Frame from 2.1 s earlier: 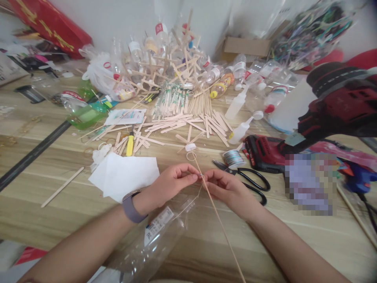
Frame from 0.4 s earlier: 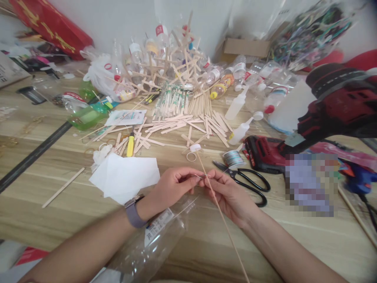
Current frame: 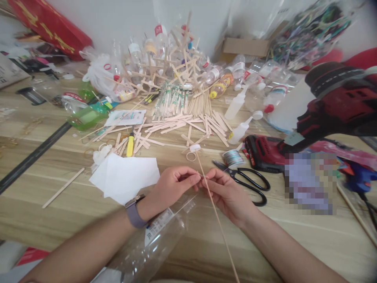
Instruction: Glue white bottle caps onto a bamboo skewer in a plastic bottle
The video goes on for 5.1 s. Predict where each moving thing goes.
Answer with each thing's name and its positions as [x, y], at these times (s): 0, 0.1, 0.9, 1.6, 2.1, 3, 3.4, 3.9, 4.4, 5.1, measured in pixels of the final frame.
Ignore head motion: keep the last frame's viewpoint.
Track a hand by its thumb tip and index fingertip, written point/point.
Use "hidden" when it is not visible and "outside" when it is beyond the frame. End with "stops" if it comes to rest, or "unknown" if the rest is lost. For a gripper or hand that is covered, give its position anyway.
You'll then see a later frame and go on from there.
bamboo skewer with white bottle cap: [214, 208] [212, 208] [209, 209] [210, 208] [208, 209] [206, 210] [208, 209] [208, 209] [206, 208] [205, 209]
left hand: [201, 176]/[202, 184] [201, 175]/[201, 183] [204, 179]/[199, 188] [198, 173]/[199, 177] [194, 178]/[198, 179] [199, 176]/[198, 178] [191, 171]/[196, 173] [199, 178]/[200, 181] [201, 178]/[199, 186] [204, 184]/[198, 192]

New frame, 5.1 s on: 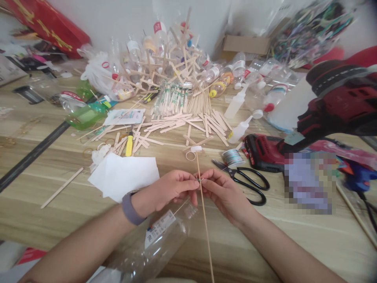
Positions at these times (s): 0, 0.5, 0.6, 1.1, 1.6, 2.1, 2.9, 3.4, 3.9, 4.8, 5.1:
thin rubber band: [200, 182] [199, 183] [200, 183] [200, 181] [200, 183] [201, 180] [201, 173] [200, 180] [201, 182] [203, 179] [200, 181]
left hand: [203, 184]/[197, 192] [201, 184]/[194, 192] [201, 182]/[196, 191] [196, 181]/[198, 183] [200, 181]/[197, 187] [199, 179]/[197, 185] [194, 170]/[192, 178] [196, 177]/[199, 185] [195, 180]/[197, 189] [197, 172]/[190, 184] [198, 173]/[191, 184]
right hand: [201, 180]/[203, 182] [199, 181]/[203, 183] [200, 181]/[203, 183] [200, 182]/[204, 185] [199, 179]/[201, 181] [200, 178]/[203, 190] [210, 172]/[213, 178] [210, 173]/[215, 179] [208, 183]/[211, 189] [211, 177]/[212, 185] [208, 184]/[207, 190]

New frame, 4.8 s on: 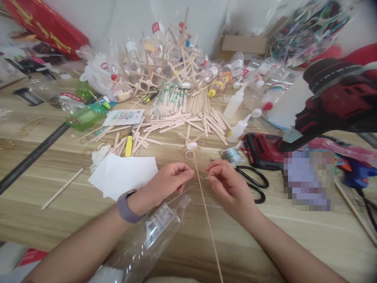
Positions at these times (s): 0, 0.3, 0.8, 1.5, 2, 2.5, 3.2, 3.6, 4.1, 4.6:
left hand: [197, 171]/[189, 183] [197, 172]/[191, 183] [199, 173]/[192, 184] [200, 177]/[196, 188] [199, 181]/[199, 191] [194, 182]/[194, 188] [197, 180]/[194, 188] [196, 179]/[193, 189] [198, 180]/[196, 186] [196, 183]/[197, 186]
right hand: [210, 176]/[211, 183] [207, 182]/[207, 189] [203, 188]/[200, 192] [200, 178]/[201, 185] [200, 179]/[202, 186] [199, 182]/[195, 180] [206, 182]/[202, 183] [205, 183]/[201, 185] [207, 183]/[204, 186] [204, 180]/[203, 184]

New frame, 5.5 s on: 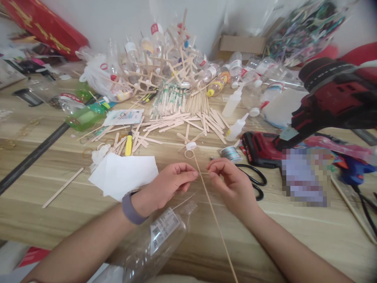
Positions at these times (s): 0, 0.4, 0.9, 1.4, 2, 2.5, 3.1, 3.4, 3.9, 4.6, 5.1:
bamboo skewer with white bottle cap: [211, 206] [214, 205] [212, 206] [211, 206] [210, 205] [212, 205] [205, 206] [204, 207] [203, 207] [207, 205] [201, 205]
thin rubber band: [203, 173] [205, 171] [202, 178] [201, 179] [200, 177] [201, 177] [199, 179] [199, 181] [199, 183] [201, 179] [200, 179]
left hand: [200, 174]/[196, 181] [203, 175]/[196, 181] [201, 177]/[199, 182] [200, 178]/[198, 184] [199, 177]/[198, 184] [199, 175]/[197, 183] [199, 177]/[199, 183] [196, 181]/[196, 187] [195, 183]/[189, 193] [196, 178]/[196, 186] [196, 178]/[196, 185]
right hand: [211, 173]/[210, 177] [211, 166]/[213, 171] [210, 167]/[208, 166] [199, 178]/[208, 177] [198, 175]/[197, 177] [200, 175]/[201, 179] [204, 180]/[202, 184] [204, 180]/[202, 185] [202, 184]/[201, 188] [204, 179]/[205, 183] [201, 178]/[204, 182]

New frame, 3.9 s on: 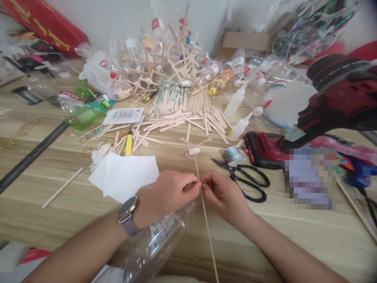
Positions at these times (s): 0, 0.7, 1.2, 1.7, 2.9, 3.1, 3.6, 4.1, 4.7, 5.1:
bamboo skewer with white bottle cap: [204, 209] [209, 208] [203, 207] [196, 210] [194, 210] [193, 211] [192, 210] [195, 211] [189, 210] [189, 210]
left hand: [197, 184]/[190, 194] [198, 179]/[198, 187] [198, 179]/[197, 186] [203, 183]/[197, 190] [200, 183]/[191, 191] [198, 183]/[188, 191] [198, 177]/[188, 191] [201, 181]/[198, 190] [197, 180]/[196, 187] [196, 183]/[195, 188]
right hand: [204, 185]/[202, 189] [206, 181]/[207, 184] [202, 179]/[206, 183] [204, 185]/[203, 188] [206, 184]/[203, 189] [206, 183]/[203, 187] [204, 184]/[200, 188] [202, 181]/[200, 185] [207, 177]/[203, 173] [203, 181]/[198, 184]

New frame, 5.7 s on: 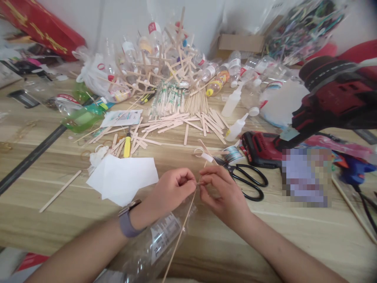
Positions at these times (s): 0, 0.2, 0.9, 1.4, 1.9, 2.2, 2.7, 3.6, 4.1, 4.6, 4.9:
left hand: [193, 185]/[193, 190] [195, 183]/[194, 189] [195, 184]/[198, 186] [196, 184]/[197, 191] [200, 181]/[197, 189] [201, 183]/[197, 188] [196, 175]/[194, 183] [198, 182]/[192, 188] [202, 181]/[193, 188] [200, 178]/[198, 186] [199, 179]/[198, 186]
right hand: [204, 185]/[201, 188] [205, 185]/[200, 188] [204, 184]/[204, 190] [204, 183]/[202, 188] [205, 184]/[201, 185] [205, 183]/[204, 189] [212, 189]/[211, 195] [209, 179]/[208, 183] [205, 180]/[202, 185] [201, 177]/[202, 185] [202, 177]/[201, 185]

